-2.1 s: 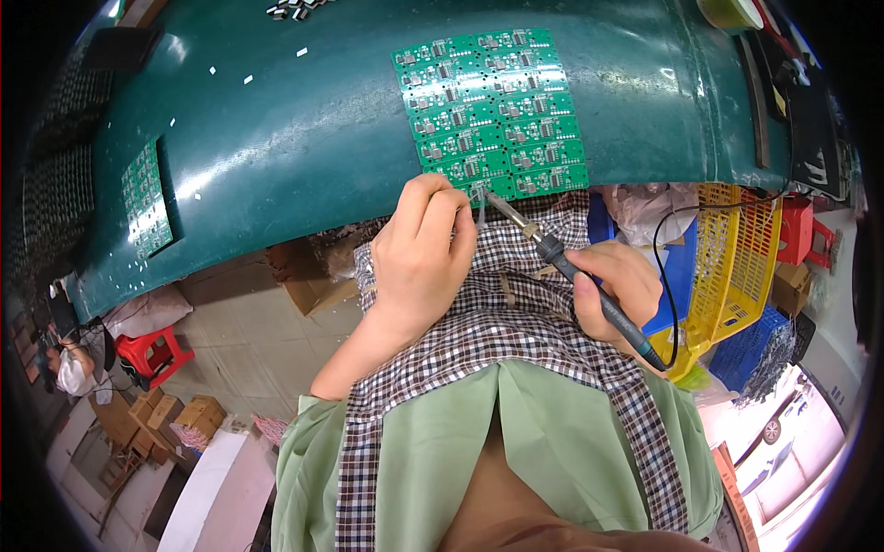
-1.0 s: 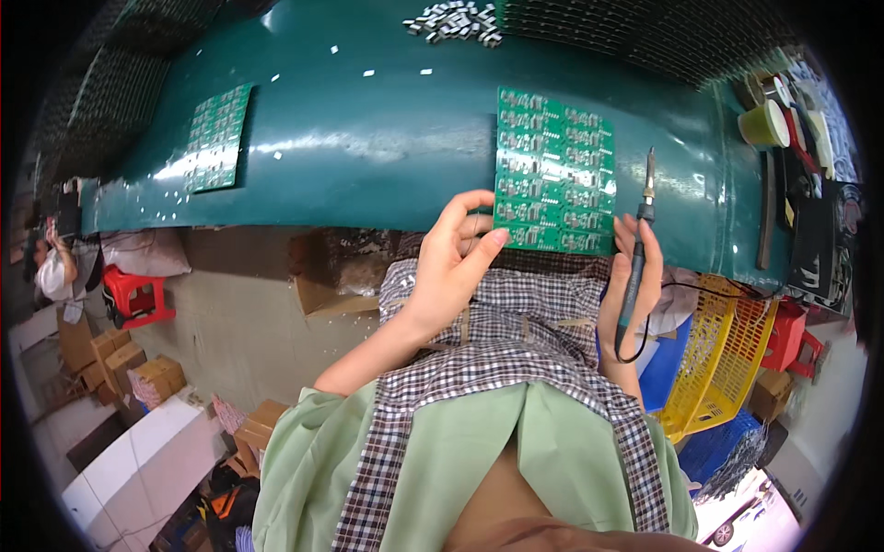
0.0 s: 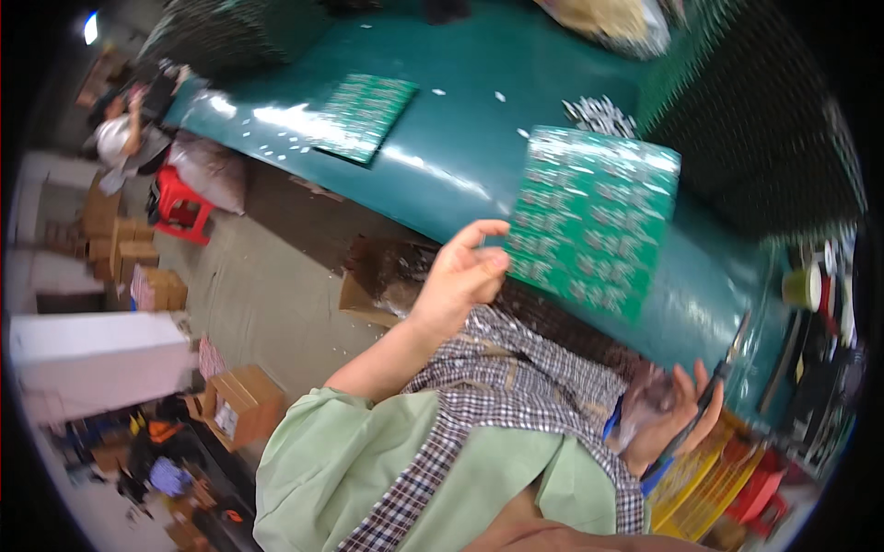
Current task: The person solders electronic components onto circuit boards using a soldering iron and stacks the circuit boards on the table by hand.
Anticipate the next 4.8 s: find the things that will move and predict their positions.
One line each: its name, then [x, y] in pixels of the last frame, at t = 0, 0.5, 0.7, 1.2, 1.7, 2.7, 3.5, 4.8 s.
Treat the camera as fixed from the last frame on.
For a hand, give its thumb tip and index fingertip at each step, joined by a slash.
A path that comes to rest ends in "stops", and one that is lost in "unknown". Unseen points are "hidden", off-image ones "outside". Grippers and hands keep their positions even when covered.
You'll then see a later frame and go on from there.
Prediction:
soldering iron: [714, 384] [704, 367] [709, 368] [719, 378] hidden hidden [743, 373] [697, 344]
green circuit board panel: [591, 221] [331, 105] [302, 91] [355, 110] stops
green circuit board panel: hidden hidden hidden hidden hidden hidden [651, 354] [629, 339]
left hand: [510, 258]/[513, 231] [313, 154]/[304, 148] [282, 146]/[276, 139] [300, 129]/[306, 115] [297, 122]/[305, 110] [248, 174]/[264, 159] [561, 315]/[599, 279] [559, 308]/[583, 298]
right hand: [696, 403]/[717, 380] [686, 380]/[701, 358] [693, 381]/[706, 358] [702, 390]/[719, 368] unknown

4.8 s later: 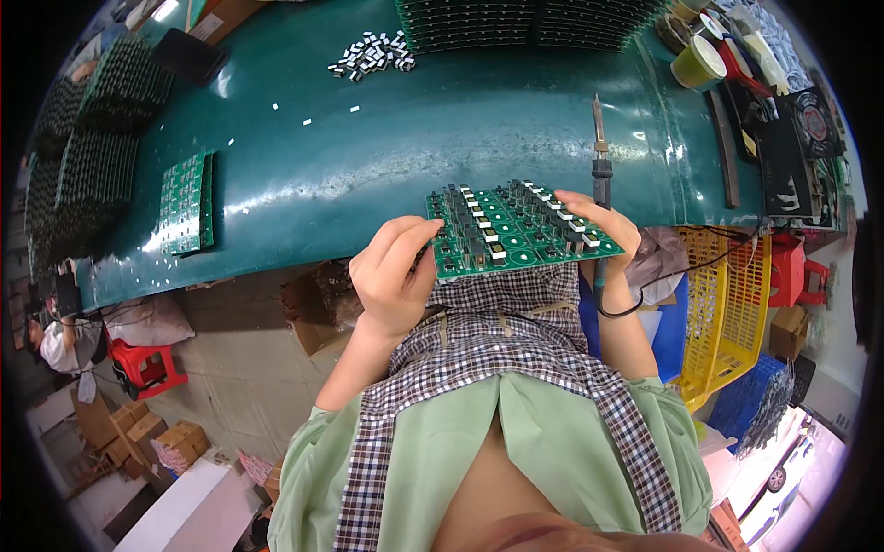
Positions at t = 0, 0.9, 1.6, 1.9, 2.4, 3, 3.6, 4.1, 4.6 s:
soldering iron: [602, 186] [592, 212] [590, 213] [589, 214] [589, 213] [588, 212] [584, 215] [584, 212] [592, 198]
green circuit board panel: [515, 228] [500, 255] [501, 256] [501, 256] [502, 257] [501, 256] [497, 258] [498, 258] [503, 247]
left hand: [424, 244]/[432, 223] [420, 260]/[426, 246] [421, 260]/[461, 238] [436, 264]/[467, 240] [441, 257]/[465, 222] [410, 238]/[438, 199] [459, 199]/[453, 191] [453, 194]/[457, 184] [422, 263]/[422, 239]
right hand: [566, 220]/[570, 199] [559, 238]/[561, 231] [558, 240]/[561, 232] [556, 242]/[558, 234] [557, 244]/[558, 234] [558, 241]/[557, 233] [555, 244]/[556, 234] [554, 244]/[554, 234] [561, 229]/[563, 217]

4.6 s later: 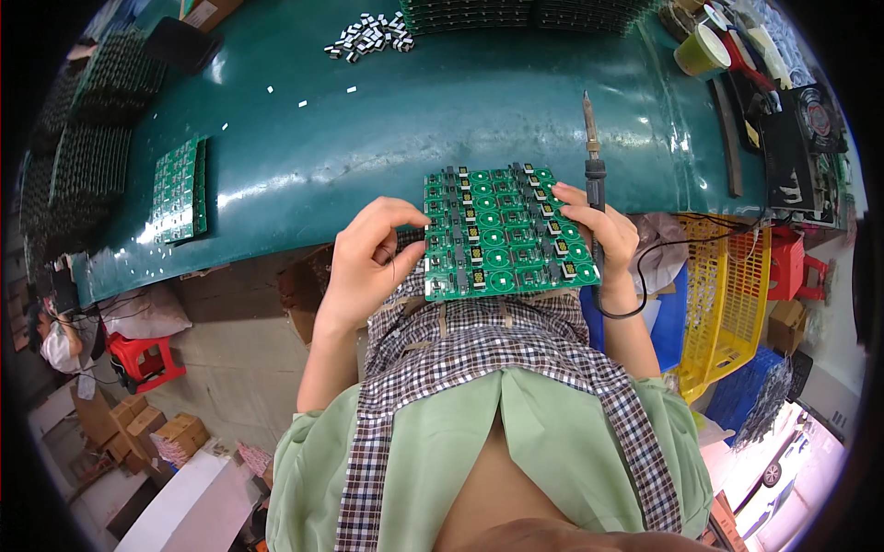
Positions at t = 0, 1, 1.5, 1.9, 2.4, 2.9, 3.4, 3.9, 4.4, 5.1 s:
soldering iron: [595, 184] [593, 166] [596, 173] [599, 168] [596, 168] [595, 164] [583, 164] [567, 172] [574, 183] [575, 183]
green circuit board panel: [504, 232] [501, 209] [514, 213] [520, 210] [512, 208] [505, 200] [491, 200] [473, 215] [477, 227] [478, 229]
left hand: [421, 249]/[421, 223] [417, 226]/[422, 208] [463, 248]/[489, 216] [472, 243]/[493, 218] [451, 235]/[463, 193] [429, 214]/[428, 204] [413, 214]/[411, 204] [376, 232]/[385, 214] [386, 237]/[387, 217] [396, 236]/[393, 218]
right hand: [563, 214]/[566, 202] [571, 201]/[562, 189] [576, 203]/[571, 197] [577, 201]/[575, 193] [576, 199]/[572, 194] [573, 197]/[569, 189] [560, 196]/[559, 190] [545, 211]/[539, 190] [546, 215]/[547, 202] [548, 213]/[546, 205]

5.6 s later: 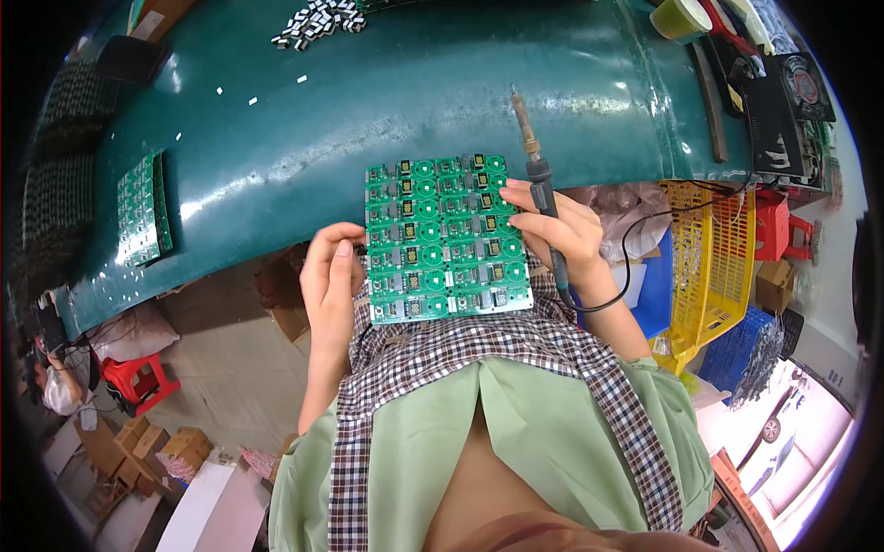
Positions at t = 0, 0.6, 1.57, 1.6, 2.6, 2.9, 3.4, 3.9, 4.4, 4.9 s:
soldering iron: [543, 188] [528, 170] [528, 165] [526, 164] [564, 196] [561, 202] [526, 200] [564, 206] [610, 197] [548, 81]
green circuit board panel: [445, 237] [436, 233] [439, 233] [439, 234] [439, 233] [438, 232] [441, 233] [439, 235] [462, 246] [440, 128]
left hand: [345, 243]/[348, 229] [368, 235]/[382, 230] [370, 236]/[385, 231] [370, 236]/[386, 231] [370, 232]/[387, 227] [370, 233]/[386, 228] [371, 233]/[389, 228] [370, 233]/[386, 228] [347, 237]/[366, 225] [340, 159]/[370, 144]
right hand: [516, 222]/[517, 212] [501, 215]/[503, 193] [494, 213]/[500, 191] [494, 213]/[500, 191] [516, 237]/[527, 226] [517, 244]/[526, 235] [493, 256]/[502, 239] [515, 247]/[527, 234] [541, 228]/[572, 222] [500, 102]/[521, 83]

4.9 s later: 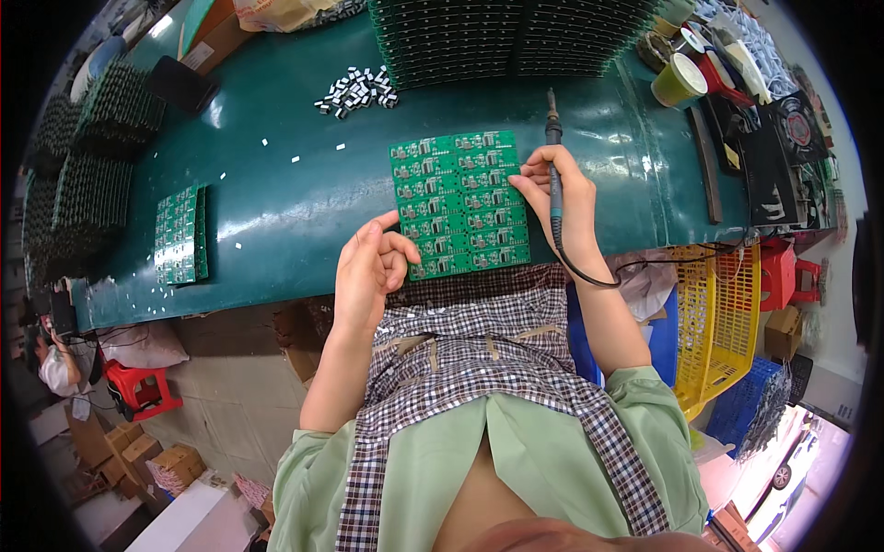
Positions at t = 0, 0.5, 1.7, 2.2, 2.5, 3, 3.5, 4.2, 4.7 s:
soldering iron: [555, 159] [570, 174] [547, 203] [544, 206] [546, 209] [546, 221] [546, 224] [550, 238] [549, 249]
green circuit board panel: [459, 203] [456, 200] [456, 200] [456, 200] [456, 200] [449, 210] [451, 217] stops
thin solder wire: hidden hidden [472, 167] [475, 169] [477, 171] [371, 260] [373, 261] [373, 273] [378, 276]
left hand: [370, 221]/[397, 209] [191, 226]/[205, 205] [456, 174]/[457, 169] [462, 179]/[461, 175] [461, 180]/[460, 175] [461, 194]/[463, 181] [465, 194]/[467, 182] [466, 210]/[466, 198] [471, 218]/[477, 207]
right hand: [513, 178]/[532, 161] [599, 215]/[576, 169] [543, 205]/[548, 190] [542, 209]/[546, 194] [545, 212]/[550, 197] [550, 221]/[550, 208] [546, 225]/[546, 210] [555, 239]/[553, 226] [552, 250]/[550, 236]

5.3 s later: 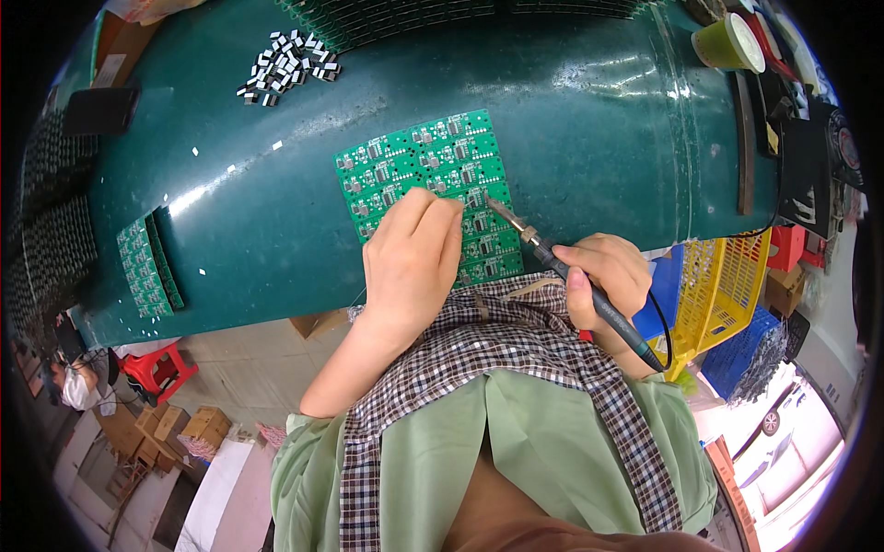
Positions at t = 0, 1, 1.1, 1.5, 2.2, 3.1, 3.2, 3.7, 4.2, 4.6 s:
soldering iron: [558, 266] [563, 284] [560, 285] [557, 292] [563, 299] [628, 151] [626, 150] [627, 162] [623, 153] [620, 146]
thin solder wire: [355, 299] [357, 303] [358, 303] [363, 305] [366, 300] [316, 280] [317, 277] hidden hidden hidden
left hand: [449, 214]/[454, 206] [455, 229]/[459, 220] [455, 229]/[460, 222] [462, 237]/[464, 229] [468, 236]/[471, 229] [366, 199]/[358, 196] [368, 200]/[361, 196] [294, 226]/[293, 224] outside outside
right hand: [566, 267]/[562, 248] [568, 285]/[565, 267] [569, 285]/[566, 269] [566, 292]/[560, 276] [571, 299]/[566, 283] [649, 149]/[626, 137] [649, 149]/[625, 136] [652, 156]/[627, 143] [647, 155]/[622, 140] [644, 146]/[621, 133]

